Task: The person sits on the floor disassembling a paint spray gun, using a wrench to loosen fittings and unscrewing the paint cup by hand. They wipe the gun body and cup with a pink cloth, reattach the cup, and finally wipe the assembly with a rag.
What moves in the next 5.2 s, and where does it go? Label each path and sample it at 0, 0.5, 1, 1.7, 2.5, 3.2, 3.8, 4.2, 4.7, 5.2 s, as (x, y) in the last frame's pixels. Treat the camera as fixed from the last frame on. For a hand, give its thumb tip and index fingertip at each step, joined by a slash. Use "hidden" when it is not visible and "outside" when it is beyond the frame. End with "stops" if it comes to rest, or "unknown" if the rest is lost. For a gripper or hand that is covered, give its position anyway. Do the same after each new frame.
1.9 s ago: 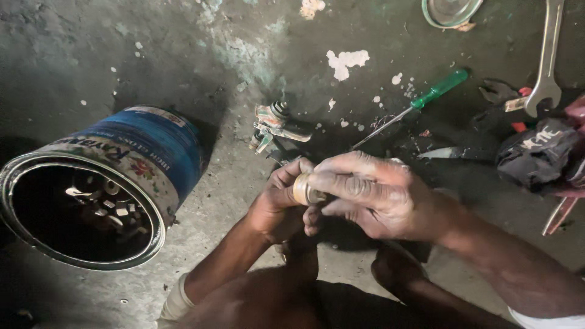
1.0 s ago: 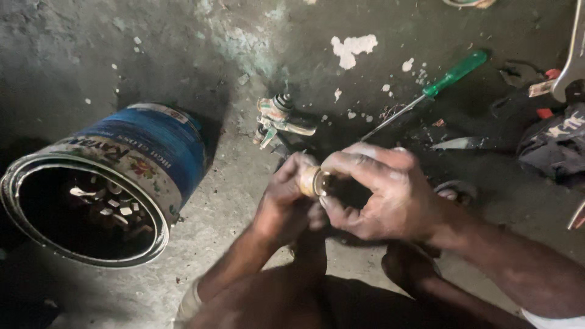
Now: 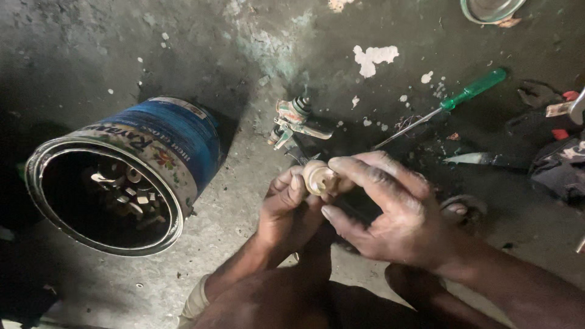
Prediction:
brass spray nozzle cap: (319, 177) (312, 170) (323, 182) (333, 183) (379, 187) (393, 136) (376, 124) (406, 155) (404, 164) (403, 169)
green metal spray gun body: (293, 123) (293, 123) (293, 123) (293, 123) (293, 123) (293, 123) (315, 146) (355, 172) (356, 182) (358, 185)
left hand: (295, 181)/(318, 174) (286, 162)/(315, 165) (316, 201)/(323, 191) (341, 202)/(328, 194) (372, 202)/(313, 200) (311, 158)/(251, 131) (331, 155)/(302, 132) (355, 193)/(331, 172) (363, 208)/(336, 187) (368, 208)/(338, 189)
right hand: (331, 205)/(337, 161) (325, 196)/(324, 158) (331, 203)/(336, 171) (346, 199)/(344, 174) (413, 187)/(393, 156) (416, 147)/(397, 114) (387, 135)/(376, 104) (411, 176)/(401, 138) (411, 184)/(395, 150) (413, 189)/(395, 152)

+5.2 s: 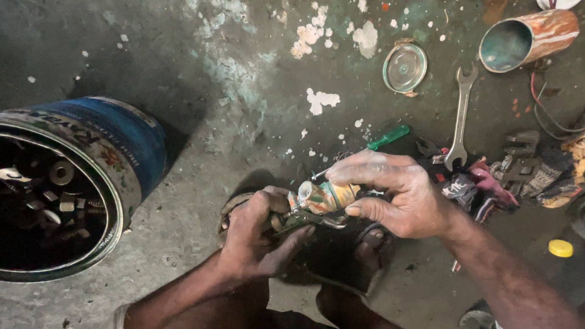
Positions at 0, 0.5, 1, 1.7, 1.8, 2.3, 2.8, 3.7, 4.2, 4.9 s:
brass spray nozzle cap: (343, 194) (342, 195) (346, 196) (347, 200) (347, 199) (345, 198) (342, 200) (344, 204) stops
right hand: (350, 211)/(337, 178) (350, 213)/(336, 180) (353, 213)/(342, 188) (352, 196)/(356, 194) (350, 180)/(365, 199) (353, 171)/(338, 150) (368, 216)/(362, 142) (349, 170)/(332, 153) (354, 226)/(360, 153) (351, 222)/(355, 167)

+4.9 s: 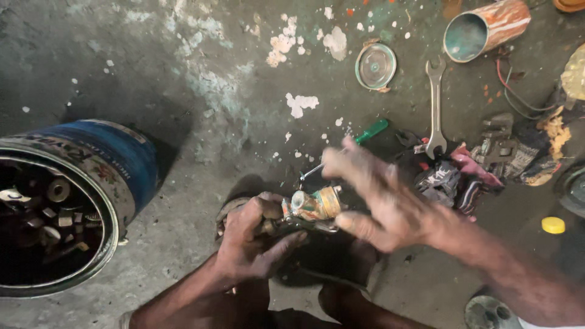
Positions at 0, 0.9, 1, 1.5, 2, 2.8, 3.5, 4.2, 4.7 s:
brass spray nozzle cap: (330, 201) (335, 215) (336, 215) (339, 212) (339, 212) (350, 221) (329, 219) (330, 224) (334, 218)
green metal spray gun body: (299, 211) (305, 216) (306, 218) (310, 217) (309, 218) (326, 221) (302, 229) (301, 234) (305, 227)
left hand: (302, 236)/(281, 215) (307, 240)/(292, 222) (308, 242)/(291, 224) (310, 243)/(291, 226) (307, 241)/(293, 228) (319, 247)/(306, 237) (309, 245)/(291, 235) stops
right hand: (339, 215)/(338, 161) (347, 234)/(336, 195) (334, 227)/(323, 200) (351, 214)/(345, 194) (353, 232)/(354, 179) (365, 232)/(346, 201) (343, 197)/(342, 222) (343, 213)/(343, 215) (358, 215)/(359, 178)

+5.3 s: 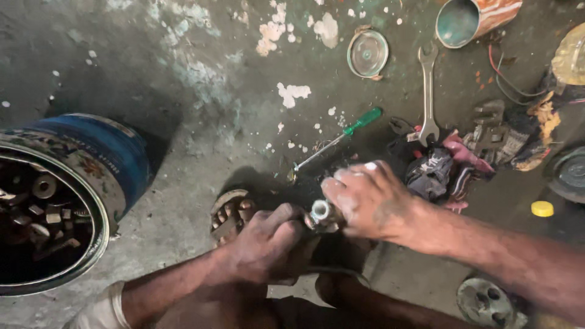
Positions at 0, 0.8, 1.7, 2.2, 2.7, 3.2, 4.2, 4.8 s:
brass spray nozzle cap: (324, 210) (320, 213) (301, 184) (317, 153) (313, 127) (352, 31) hidden (259, 57)
green metal spray gun body: (319, 217) (294, 226) (272, 192) (290, 171) (285, 144) (307, 67) (372, 133) (287, 90)
orange and white paint cup: (477, 17) (477, 17) (477, 17) (477, 17) (477, 17) (556, 56) (529, 124) (510, 140)
left hand: (306, 244)/(296, 236) (294, 238)/(281, 236) (275, 216)/(252, 200) (280, 173)/(307, 180) (294, 186)/(297, 167) (289, 112)/(314, 101) (351, 152)/(373, 157) (300, 126)/(307, 112)
right hand: (344, 219)/(331, 189) (332, 192)/(336, 209) (389, 152)/(382, 182) (302, 241)/(303, 204) (418, 36)/outside outside outside/(542, 58) (486, 180)/outside

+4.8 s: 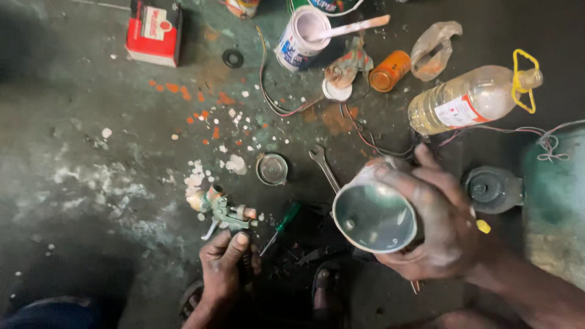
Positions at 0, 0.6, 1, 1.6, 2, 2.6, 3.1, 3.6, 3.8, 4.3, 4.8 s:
brass spray nozzle cap: (196, 197) (218, 210) (220, 212) (277, 220) (291, 218) (253, 203) (254, 190) (260, 193) (246, 196) (259, 192) (266, 190)
green metal spray gun body: (226, 213) (245, 231) (245, 234) (303, 247) (317, 245) (286, 218) (289, 205) (294, 204) (281, 205) (294, 203) (302, 200)
orange and white paint cup: (377, 206) (360, 232) (348, 237) (408, 209) (415, 213) (456, 199) (417, 217) (410, 224) (409, 219) (419, 220) (409, 226)
left hand: (244, 238)/(250, 223) (257, 262)/(271, 247) (257, 263)/(272, 249) (314, 284)/(322, 273) (323, 284)/(333, 272) (309, 258)/(315, 236) (332, 259)/(326, 212) (327, 240)/(334, 214) (320, 247)/(321, 214) (336, 254)/(327, 218) (340, 249)/(336, 228)
right hand: (373, 241)/(395, 181) (354, 273)/(395, 206) (352, 281)/(372, 214) (434, 254)/(435, 162) (435, 254)/(437, 167) (500, 226)/(450, 156) (453, 219)/(398, 181) (433, 211)/(381, 199) (430, 203)/(378, 198) (435, 209)/(387, 196) (418, 210)/(373, 200)

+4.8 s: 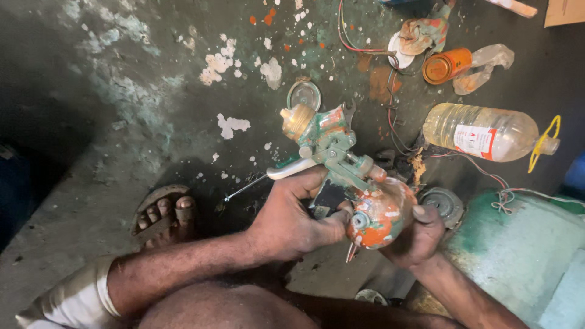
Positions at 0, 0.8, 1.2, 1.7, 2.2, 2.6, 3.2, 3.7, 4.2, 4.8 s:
brass spray nozzle cap: (297, 122) (281, 151) (293, 158) (301, 161) (305, 161) (306, 166) (312, 170) (310, 163) (312, 163) (307, 158)
green metal spray gun body: (332, 153) (303, 192) (311, 195) (318, 196) (321, 197) (321, 200) (325, 205) (326, 197) (328, 196) (323, 190)
orange and white paint cup: (383, 213) (425, 214) (418, 209) (415, 205) (423, 203) (406, 211) (427, 215) (415, 205) (416, 204) (412, 200)
left hand: (349, 217)/(353, 196) (298, 217)/(318, 227) (313, 221)/(327, 226) (315, 226)/(327, 220) (315, 224)/(326, 221) (316, 229)/(327, 225) (319, 234)/(330, 229) (319, 225)/(326, 220) (322, 225)/(331, 220) (320, 219)/(332, 215)
right hand: (420, 210)/(372, 179) (421, 250)/(482, 190) (425, 250)/(489, 185) (433, 249)/(483, 170) (453, 268)/(496, 159) (483, 217)/(440, 188) (469, 265)/(508, 198) (505, 217)/(449, 175) (483, 252)/(458, 183) (493, 204)/(490, 155)

